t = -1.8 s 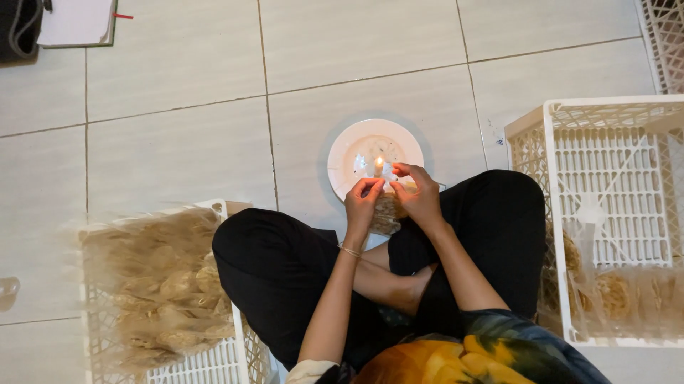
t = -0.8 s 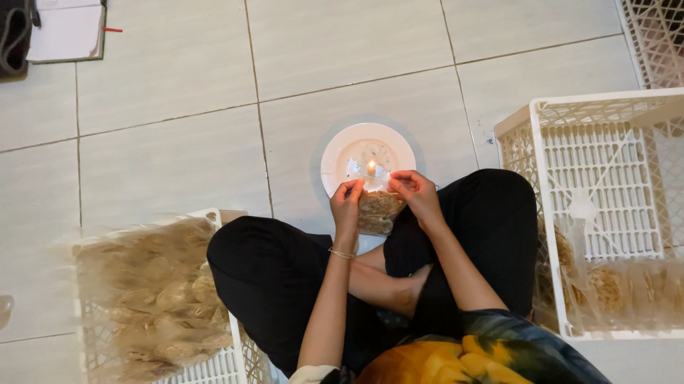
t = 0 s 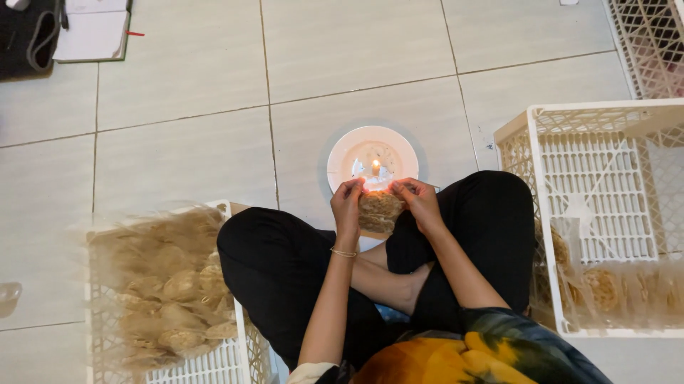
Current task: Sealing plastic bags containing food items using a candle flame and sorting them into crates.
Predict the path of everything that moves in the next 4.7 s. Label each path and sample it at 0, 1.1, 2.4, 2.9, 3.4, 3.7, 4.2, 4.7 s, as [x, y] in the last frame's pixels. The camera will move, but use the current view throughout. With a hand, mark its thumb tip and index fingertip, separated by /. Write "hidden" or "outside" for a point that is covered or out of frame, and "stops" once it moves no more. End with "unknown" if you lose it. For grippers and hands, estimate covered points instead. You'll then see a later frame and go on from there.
clear plastic bag of round crackers: [378, 210] [428, 335] [433, 347] [468, 313] [458, 306] [447, 302] [422, 283] [414, 281]
white plate with lit candle: [372, 167] [372, 167] [372, 167] [372, 167] [372, 167] [372, 167] [378, 182] [380, 232]
left hand: [361, 181]/[362, 180] [393, 290]/[401, 289] [395, 317]/[405, 313] [421, 303]/[429, 299] [400, 255]/[397, 248] [384, 213]/[371, 218] [374, 218]/[371, 220] [400, 252]/[408, 253]
right hand: [392, 181]/[392, 185] [442, 295]/[434, 293] [453, 311]/[440, 306] [502, 280]/[491, 276] [483, 265]/[479, 268] [465, 263]/[459, 264] [436, 242]/[432, 242] [417, 238]/[413, 240]

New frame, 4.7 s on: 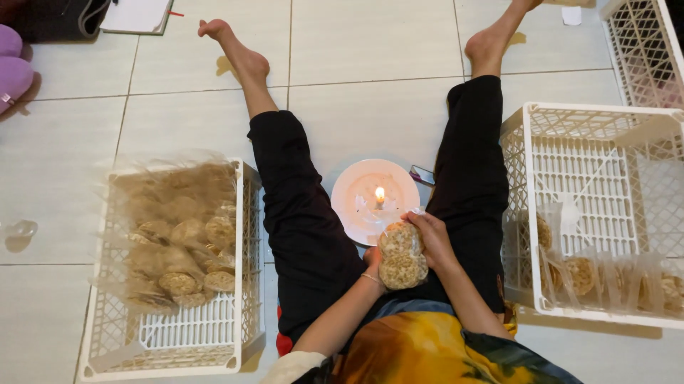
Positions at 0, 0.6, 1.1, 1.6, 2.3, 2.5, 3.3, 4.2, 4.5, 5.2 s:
left hand: [391, 224]/[399, 229] [373, 217]/[377, 219] [375, 216]/[379, 222] [376, 214]/[380, 221] [377, 215]/[380, 220] [376, 215]/[380, 220] [376, 215]/[379, 220] [380, 218]/[384, 221] [381, 220]/[384, 222] [380, 211]/[382, 213]
right hand: [408, 213]/[405, 216] [406, 209]/[404, 212] [410, 204]/[403, 208] [413, 202]/[405, 207] [415, 203]/[408, 208] [415, 203]/[407, 209] [414, 204]/[405, 210] [422, 207]/[413, 210] [423, 208]/[414, 210] [418, 216]/[415, 220]

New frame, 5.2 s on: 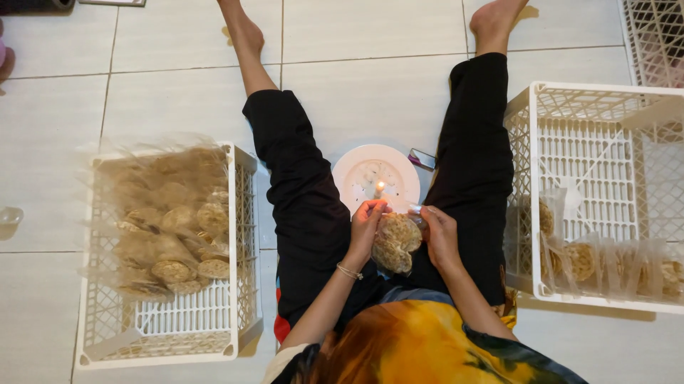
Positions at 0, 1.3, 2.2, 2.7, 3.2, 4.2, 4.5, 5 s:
clear plastic bag of round crackers: [397, 241] [391, 229] [390, 227] [392, 229] [391, 230] [386, 238] stops
right hand: [422, 207]/[418, 211] [397, 206]/[396, 207] [391, 207]/[392, 209] [386, 208]/[389, 204] [388, 207]/[389, 205] [385, 217]/[377, 207] stops

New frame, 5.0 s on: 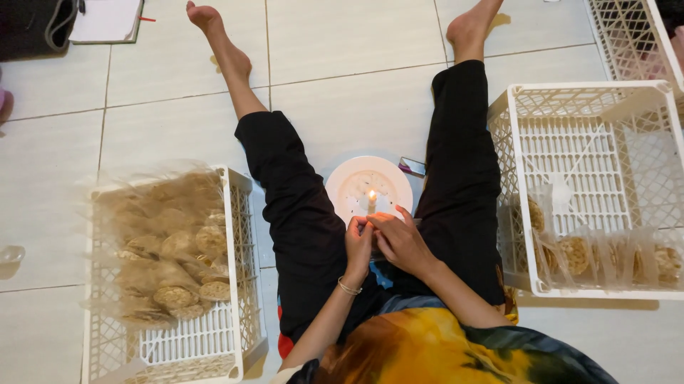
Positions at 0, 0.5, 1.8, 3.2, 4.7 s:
clear plastic bag of round crackers: [378, 249] [379, 247] [385, 242] [547, 218] [535, 212]
left hand: [373, 224]/[373, 226] [375, 220]/[375, 222] [378, 220]/[380, 220] [316, 211]/[319, 204] [313, 211]/[315, 205]
right hand: [378, 231]/[369, 216] [380, 225]/[377, 217] [391, 231]/[390, 221] [559, 205]/[558, 209] [533, 173]/[534, 206]

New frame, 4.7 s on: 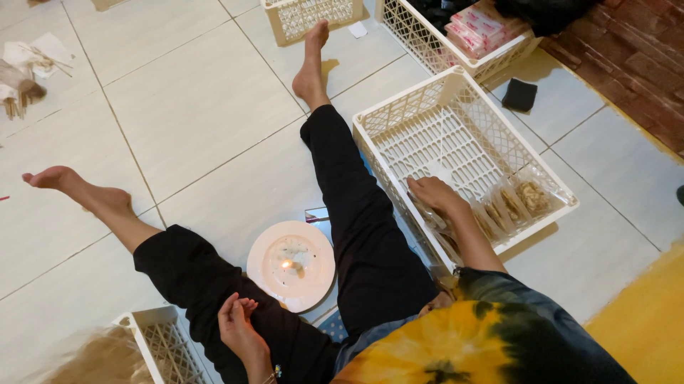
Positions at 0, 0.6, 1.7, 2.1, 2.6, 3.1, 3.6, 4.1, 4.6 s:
clear plastic bag of round crackers: hidden hidden outside outside outside outside outside [256, 331] [295, 319]
left hand: [234, 302]/[235, 294] [238, 304]/[240, 295] outside outside outside outside outside [277, 336]/[260, 314] [296, 303]/[291, 298]
right hand: [408, 178]/[424, 203] [407, 176]/[409, 180] [237, 326]/[224, 319] [249, 334]/[241, 325] [273, 340]/[266, 331] [268, 336]/[265, 328] [244, 340]/[232, 332] [287, 311]/[284, 300] [306, 299]/[302, 295]

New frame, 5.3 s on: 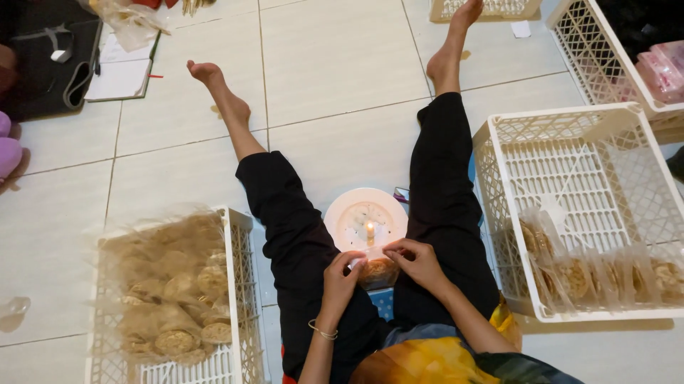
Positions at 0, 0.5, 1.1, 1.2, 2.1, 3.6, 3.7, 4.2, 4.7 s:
left hand: [365, 262]/[365, 257] [354, 258]/[358, 256] [349, 259]/[354, 254] [349, 258]/[354, 254] [343, 255]/[342, 241] [348, 257]/[347, 249] [347, 257]/[346, 251] [349, 256]/[347, 247] [374, 247]/[371, 247]
right hand: [384, 255]/[384, 251] [391, 252]/[389, 249] [388, 252]/[387, 249] [388, 250]/[386, 247] [384, 259]/[377, 220] [382, 250]/[378, 239] stops

